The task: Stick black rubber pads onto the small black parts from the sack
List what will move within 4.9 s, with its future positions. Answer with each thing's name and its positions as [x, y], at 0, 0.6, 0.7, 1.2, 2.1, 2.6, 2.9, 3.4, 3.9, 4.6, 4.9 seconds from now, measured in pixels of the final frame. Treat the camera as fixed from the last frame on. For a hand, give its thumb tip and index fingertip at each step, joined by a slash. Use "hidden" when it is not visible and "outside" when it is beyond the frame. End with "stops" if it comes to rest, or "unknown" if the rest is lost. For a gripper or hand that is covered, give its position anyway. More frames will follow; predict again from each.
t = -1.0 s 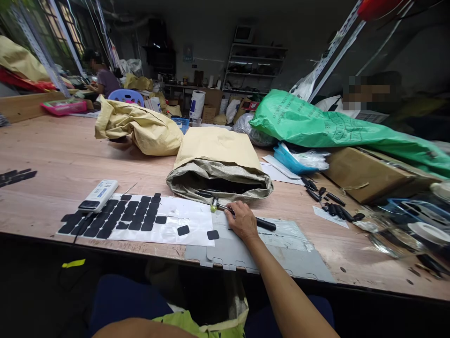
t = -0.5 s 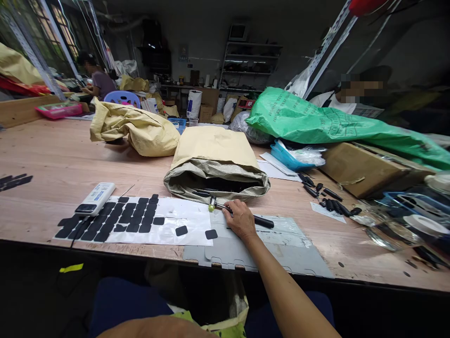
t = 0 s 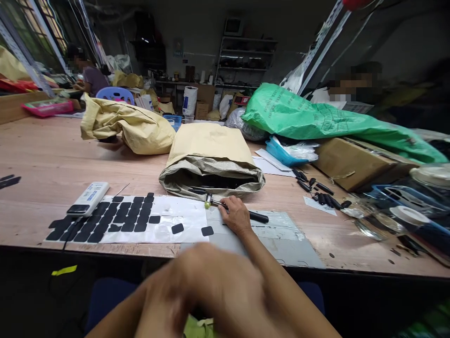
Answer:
small mallet with yellow tip and black handle: [236, 209] [236, 209] [236, 209] [237, 210] [228, 226] [231, 225] [236, 227] [233, 209] stops
small oblong black part: [199, 191] [197, 192] [198, 192] [193, 219] [192, 217] [193, 217] [192, 218] [193, 218] [217, 310] hidden hidden
left hand: [200, 244]/[211, 252] [198, 194]/[197, 191] [200, 193]/[198, 191] [193, 220]/[194, 217] [193, 221]/[194, 216] [193, 220]/[194, 216] [192, 220]/[194, 217] [193, 221]/[193, 217] [214, 307]/[215, 307] [199, 186]/[200, 185] [191, 179]/[191, 173]
right hand: [221, 205]/[221, 204] [221, 205]/[220, 204] [221, 205]/[220, 203] [221, 205]/[220, 203] [212, 218]/[206, 211] [213, 216]/[208, 210] [217, 217]/[213, 212] [217, 202]/[214, 200] stops

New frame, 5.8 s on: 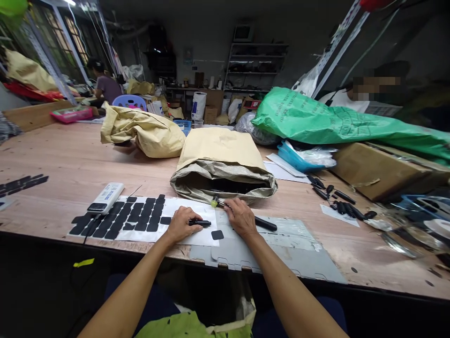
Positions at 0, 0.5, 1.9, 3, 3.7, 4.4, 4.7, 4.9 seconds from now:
small mallet with yellow tip and black handle: [244, 214] [241, 232] [240, 215] stops
small oblong black part: [200, 223] [200, 223] [200, 223] [205, 248] hidden hidden hidden hidden
small oblong black part: hidden hidden hidden hidden hidden [215, 189] [204, 218] [203, 222]
left hand: [201, 227]/[202, 222] [200, 228]/[202, 222] [202, 228]/[202, 223] [208, 252]/[208, 251] [232, 245]/[233, 242] [215, 192]/[216, 190] [205, 219]/[206, 218] [204, 225]/[204, 219]
right hand: [227, 206]/[225, 203] [220, 220]/[213, 213] [223, 209]/[220, 205] stops

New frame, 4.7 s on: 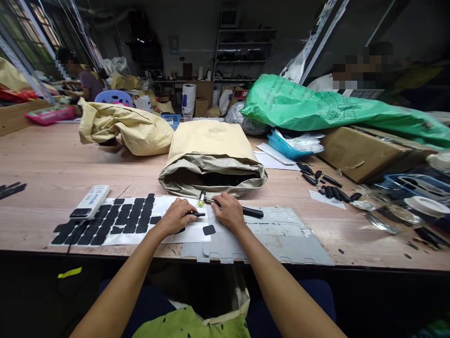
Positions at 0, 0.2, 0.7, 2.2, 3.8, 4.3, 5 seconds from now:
small mallet with yellow tip and black handle: [231, 207] [230, 207] [231, 217] [233, 209] stops
left hand: [196, 216]/[197, 214] [195, 222]/[195, 215] [196, 223]/[194, 218] [191, 224]/[190, 217] unknown

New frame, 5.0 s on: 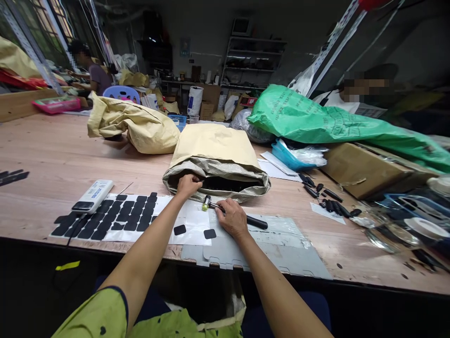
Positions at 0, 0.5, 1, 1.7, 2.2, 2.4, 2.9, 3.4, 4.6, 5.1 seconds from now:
small mallet with yellow tip and black handle: [236, 214] [236, 214] [234, 233] [235, 238] [241, 211] [241, 212] [240, 212] [240, 212] [240, 212] [240, 216]
small oblong black part: hidden [194, 223] [196, 223] [196, 223] [195, 225] [196, 224] [205, 297] hidden hidden hidden
left hand: [200, 185]/[198, 184] [191, 227]/[195, 222] [194, 228]/[196, 222] [194, 228]/[197, 222] [195, 230]/[195, 223] [195, 230]/[194, 223] [200, 299]/[203, 290] [204, 315]/[209, 295] [194, 223]/[194, 219] [194, 227]/[194, 220]
right hand: [217, 208]/[217, 206] [218, 208]/[216, 206] [217, 221]/[210, 213] [215, 227]/[208, 218] [223, 201]/[219, 197] [222, 203]/[219, 199] stops

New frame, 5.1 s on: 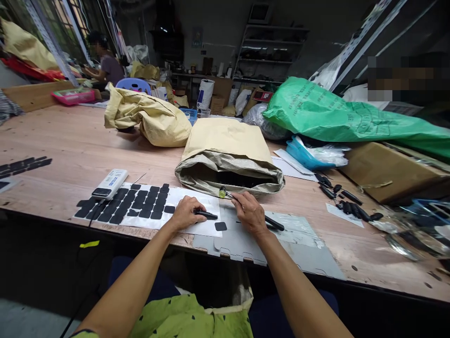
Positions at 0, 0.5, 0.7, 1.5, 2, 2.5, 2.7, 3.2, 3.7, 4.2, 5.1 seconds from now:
small mallet with yellow tip and black handle: [252, 210] [238, 228] [243, 227] [251, 210] [250, 210] [250, 209] [250, 209] [250, 210] [250, 210] [250, 208] [246, 226]
small oblong black part: [206, 214] [205, 214] [207, 214] [204, 213] [206, 212] [219, 293] [209, 285] hidden hidden hidden hidden
left hand: [205, 218]/[205, 212] [205, 218]/[203, 216] [206, 218]/[205, 214] [202, 218]/[203, 211] [204, 215]/[205, 211] [220, 288]/[217, 288] [208, 286]/[207, 283] [230, 203]/[231, 205] [224, 180]/[217, 179] [209, 210]/[209, 207] [205, 218]/[205, 214]
right hand: [234, 200]/[229, 195] [219, 217]/[210, 210] [223, 216]/[215, 208] [233, 199]/[230, 196] [232, 200]/[230, 197] [232, 200]/[230, 196] [232, 200]/[230, 196] [232, 200]/[230, 197] [232, 200]/[230, 197] [232, 200]/[230, 197] [228, 212]/[220, 205]

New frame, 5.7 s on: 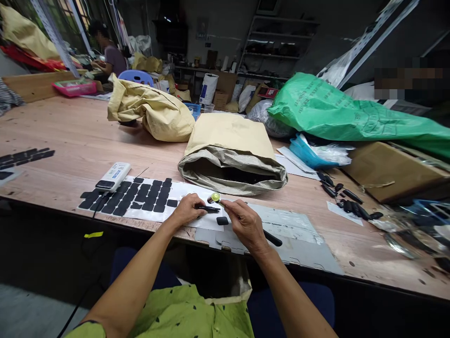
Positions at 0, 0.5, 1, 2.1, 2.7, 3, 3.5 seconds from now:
small mallet with yellow tip and black handle: [247, 221] [255, 214] [251, 209] stops
small oblong black part: hidden hidden hidden hidden hidden [222, 172] [205, 207]
left hand: [205, 213]/[207, 209] [205, 212]/[206, 209] [206, 203]/[204, 212] [217, 286]/[220, 281] [229, 176]/[221, 175] [227, 168]/[223, 171] [207, 210]/[207, 207]
right hand: [226, 209]/[220, 202] [235, 200]/[230, 193] stops

